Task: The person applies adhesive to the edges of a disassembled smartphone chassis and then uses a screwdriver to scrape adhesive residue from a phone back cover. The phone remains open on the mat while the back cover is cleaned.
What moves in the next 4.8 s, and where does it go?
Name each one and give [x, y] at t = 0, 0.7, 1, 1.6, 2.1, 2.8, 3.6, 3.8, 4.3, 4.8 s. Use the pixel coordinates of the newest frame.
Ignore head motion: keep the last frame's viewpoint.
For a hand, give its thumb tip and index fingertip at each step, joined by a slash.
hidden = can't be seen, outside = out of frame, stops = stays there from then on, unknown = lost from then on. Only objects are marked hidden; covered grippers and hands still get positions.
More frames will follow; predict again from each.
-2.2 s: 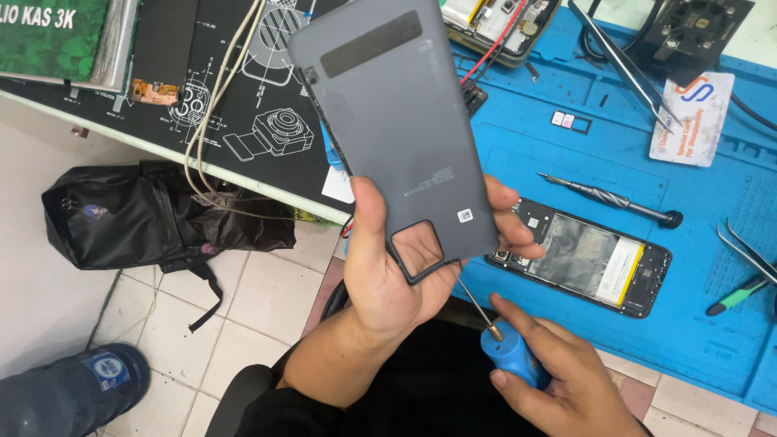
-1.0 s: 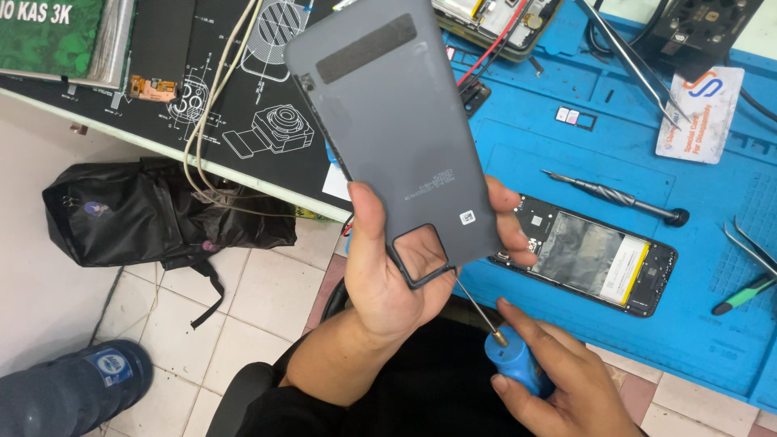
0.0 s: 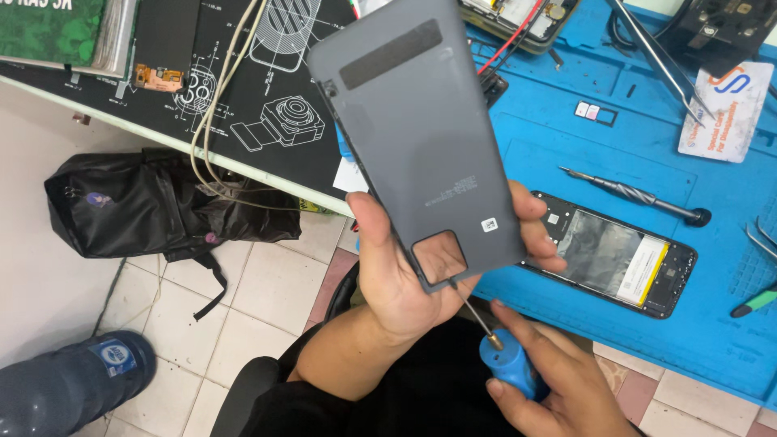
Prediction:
gray phone back cover: [415, 141] [415, 149] [433, 186] [363, 184] [367, 197] [372, 206] [378, 210] [369, 209] [356, 232] [355, 239]
blue electric screwdriver-style scraping tool: [507, 362] [494, 367] [523, 348] [517, 352] [519, 353] [511, 359] [512, 366] [513, 369] [510, 368] [504, 369]
left hand: [351, 196]/[515, 218] [370, 202]/[497, 178] [454, 266]/[499, 152] [312, 212]/[412, 146] [319, 222]/[434, 165] [324, 228]/[438, 181] [327, 231]/[446, 192] [320, 231]/[434, 182] [306, 245]/[426, 208] [307, 264]/[424, 221]
right hand: [489, 389]/[495, 310] [475, 389]/[480, 320] [514, 371]/[498, 296] [513, 382]/[497, 294] [513, 379]/[504, 301] [510, 380]/[500, 304] [514, 391]/[504, 313] [509, 392]/[501, 317] [503, 389]/[502, 315] [498, 391]/[494, 316]

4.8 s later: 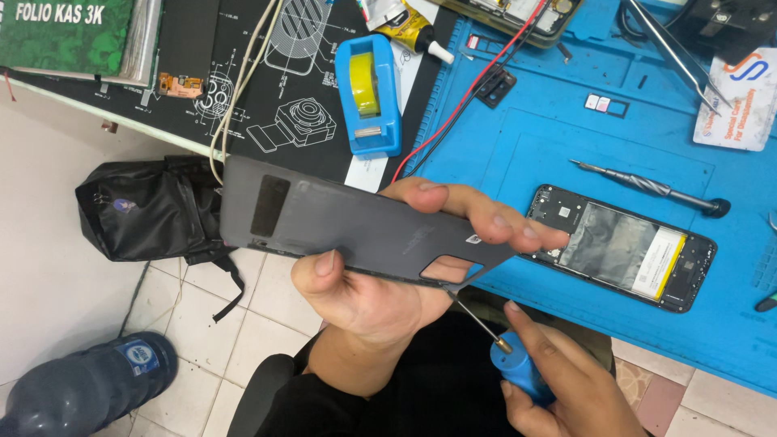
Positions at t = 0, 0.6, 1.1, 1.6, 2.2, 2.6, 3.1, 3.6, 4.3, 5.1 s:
gray phone back cover: [364, 228] [364, 233] [363, 241] [384, 234] [380, 262] [393, 249] [430, 243] [459, 230] [457, 242] [479, 251]
blue electric screwdriver-style scraping tool: [517, 365] [513, 369] [508, 368] [505, 367] [494, 374] [494, 368] [492, 366] [507, 363] [528, 350] [488, 363]
left hand: [319, 254]/[431, 209] [316, 261]/[426, 213] [320, 268]/[429, 222] [344, 263]/[453, 212] [366, 300]/[446, 224] [379, 294]/[462, 216] [359, 310]/[495, 220] [411, 257]/[502, 167] [368, 265]/[430, 181] [329, 261]/[432, 203]
right hand: [511, 388]/[507, 312] [508, 395]/[503, 317] [500, 388]/[502, 315] [498, 387]/[500, 314] [481, 390]/[492, 322] [485, 384]/[490, 313] [489, 379]/[489, 312] [498, 391]/[480, 330] [529, 386]/[498, 310] [480, 389]/[481, 325]

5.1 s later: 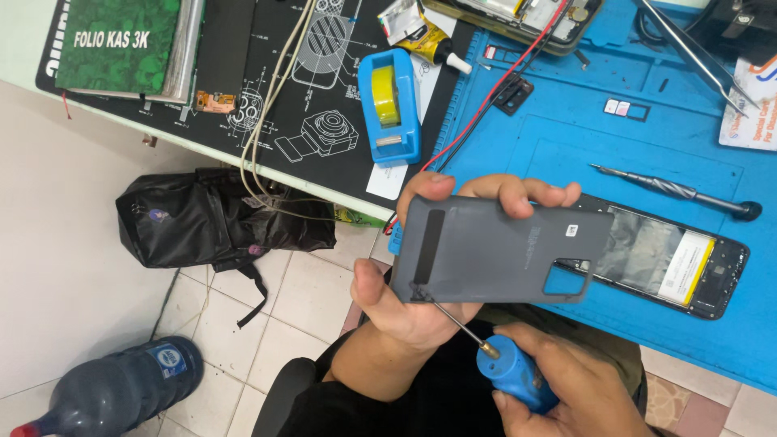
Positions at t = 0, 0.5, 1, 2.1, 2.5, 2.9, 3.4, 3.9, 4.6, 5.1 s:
gray phone back cover: [498, 251] [502, 255] [493, 250] [481, 247] [489, 250] [468, 241] [428, 218] [364, 160] [385, 164] [388, 172]
blue electric screwdriver-style scraping tool: [510, 370] [504, 367] [502, 371] [493, 370] [489, 370] [501, 372] [549, 348] [554, 363] [529, 365] [521, 378]
left hand: [351, 262]/[451, 205] [352, 266]/[459, 200] [347, 275]/[448, 202] [330, 283]/[427, 202] [344, 281]/[440, 201] [319, 244]/[414, 178] [282, 211]/[407, 123] [337, 209]/[432, 115] [357, 214]/[459, 125] [365, 229]/[445, 126]
right hand: [502, 397]/[502, 331] [496, 396]/[496, 331] [492, 400]/[492, 335] [485, 401]/[483, 336] [482, 400]/[480, 333] [495, 403]/[492, 336] [530, 368]/[519, 288] [552, 401]/[529, 306] [529, 396]/[514, 305] [517, 405]/[509, 316]

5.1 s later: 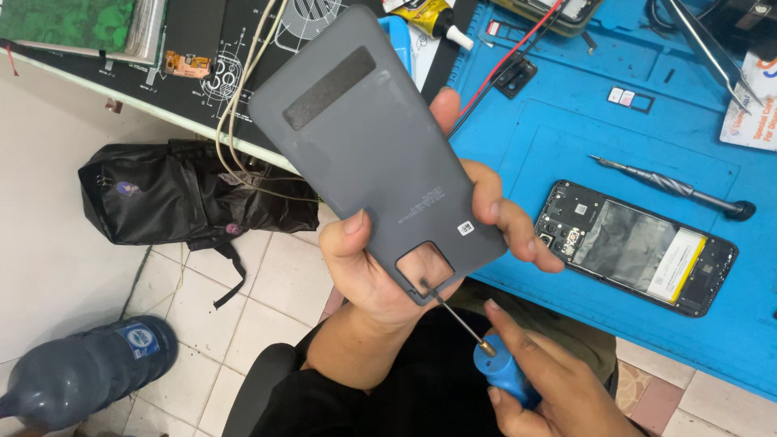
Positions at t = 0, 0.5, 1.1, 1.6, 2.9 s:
gray phone back cover: [379, 155] [355, 177] [365, 172] [370, 173] [445, 118]
blue electric screwdriver-style scraping tool: [501, 368] [499, 370] [500, 367] [508, 362] [558, 379]
left hand: [352, 216]/[442, 108] [348, 239]/[402, 113] [345, 228]/[399, 109] [354, 226]/[417, 115] [487, 349]/[499, 304]
right hand: [496, 394]/[493, 307] [494, 393]/[492, 313] [490, 386]/[496, 308] [500, 383]/[506, 305] [540, 392]/[523, 363]

